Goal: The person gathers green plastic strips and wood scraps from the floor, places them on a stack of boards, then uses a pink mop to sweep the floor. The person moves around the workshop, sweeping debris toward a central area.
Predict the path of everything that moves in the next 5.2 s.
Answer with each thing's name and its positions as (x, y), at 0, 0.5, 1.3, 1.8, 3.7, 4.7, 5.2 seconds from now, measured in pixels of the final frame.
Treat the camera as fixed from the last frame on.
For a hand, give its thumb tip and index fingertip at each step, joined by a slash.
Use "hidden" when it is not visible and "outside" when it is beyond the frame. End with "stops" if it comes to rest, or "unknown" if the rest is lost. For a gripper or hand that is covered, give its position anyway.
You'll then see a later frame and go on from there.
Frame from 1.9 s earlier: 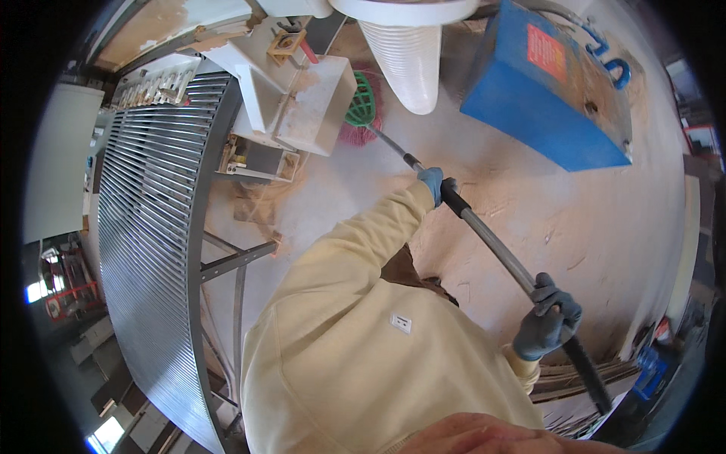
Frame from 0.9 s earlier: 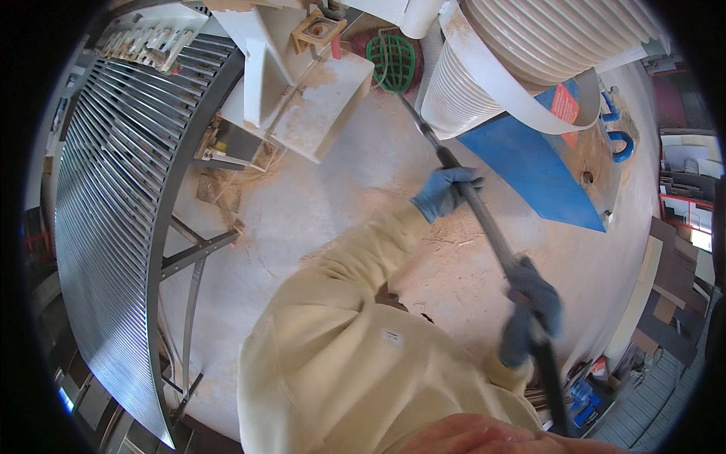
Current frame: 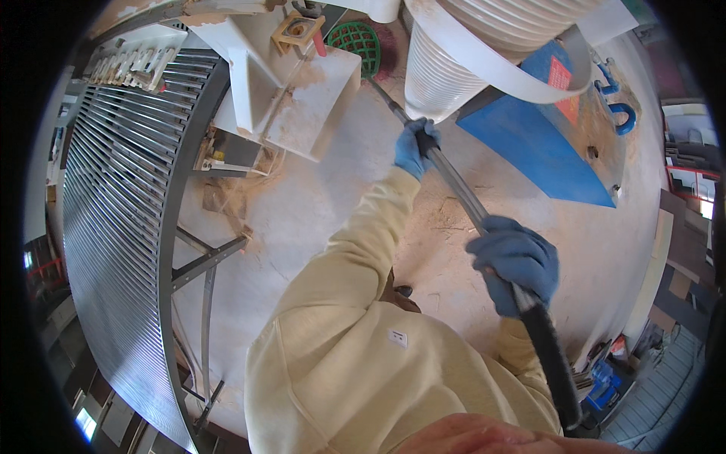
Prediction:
pink mop with green frame and metal handle: (399, 113) (469, 243) (440, 214) (486, 388) (464, 427) (486, 439) (465, 452)
left hand: (422, 122)/(425, 121) (481, 224)/(480, 230) (441, 198)/(439, 198) (487, 377)/(487, 375) (464, 390)/(462, 389) (481, 421)/(480, 421) (475, 441)/(472, 441)
right hand: (485, 263)/(501, 269) outside (512, 394)/(520, 397) outside outside outside outside

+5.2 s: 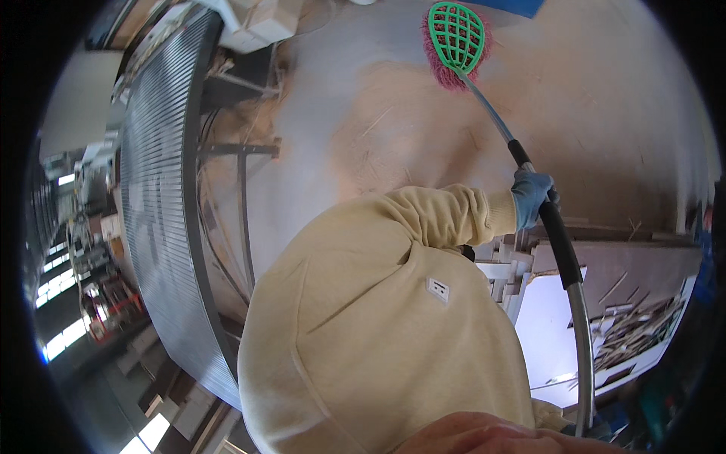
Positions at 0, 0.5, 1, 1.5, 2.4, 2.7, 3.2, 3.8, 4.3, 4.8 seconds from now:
pink mop with green frame and metal handle: (515, 148) (318, 186) (290, 252) (448, 276) (497, 293) (546, 278) (523, 311) (490, 297) (556, 294) (589, 327)
left hand: (552, 181)/(547, 182) (392, 170)/(391, 175) (358, 213)/(359, 214) (498, 260)/(497, 261) (540, 308)/(534, 310) (576, 282)/(570, 288) (535, 333)/(531, 332) (515, 257)/(506, 264) (521, 355)/(516, 356) (504, 297)/(507, 278)
right hand: (604, 392)/(602, 389) (380, 349)/(393, 337) (361, 445)/(359, 434) outside outside outside outside outside (555, 339)/(559, 320) (562, 340)/(557, 338)

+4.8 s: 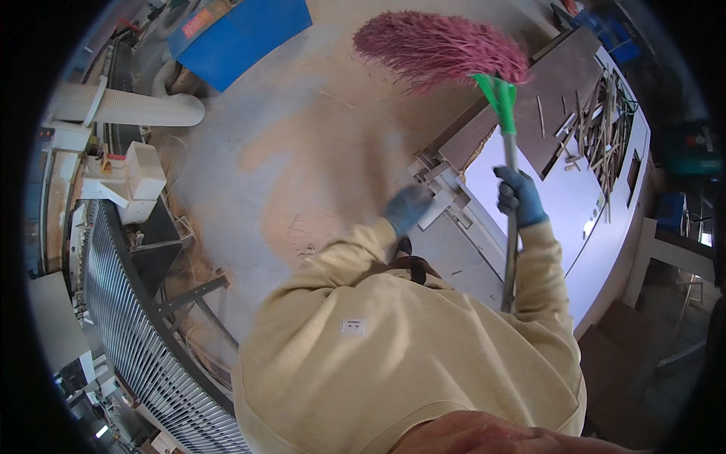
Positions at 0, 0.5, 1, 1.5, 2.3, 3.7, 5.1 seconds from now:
pink mop with green frame and metal handle: (508, 136) (560, 175) (575, 175) (631, 161) (596, 302) (379, 143) (384, 419)
left hand: (434, 206)/(423, 192) (507, 92)/(514, 87) (508, 117)/(535, 115) outside (338, 175)/(341, 178) (442, 180)/(451, 180) (407, 408)/(406, 409)
right hand: (502, 171)/(499, 177) (543, 260)/(531, 253) (561, 186)/(562, 184) (630, 263)/(618, 268) (573, 313)/(571, 318) (394, 155)/(391, 141) (351, 436)/(339, 442)

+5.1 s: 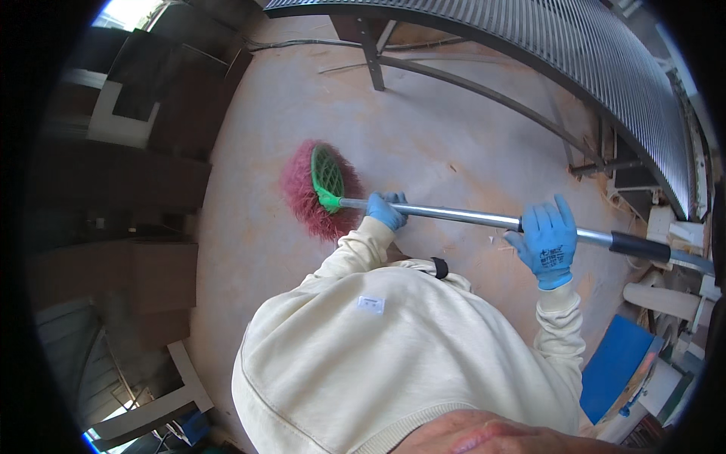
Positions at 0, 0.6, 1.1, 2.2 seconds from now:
pink mop with green frame and metal handle: (437, 212) (341, 85) (293, 50) (291, 52)
left hand: (377, 192)/(381, 194) (326, 99)/(324, 102) (294, 78)/(295, 78) (338, 77)/(337, 77)
right hand: (512, 227)/(530, 216) (619, 56)/(628, 54) outside (218, 11)/(214, 24)

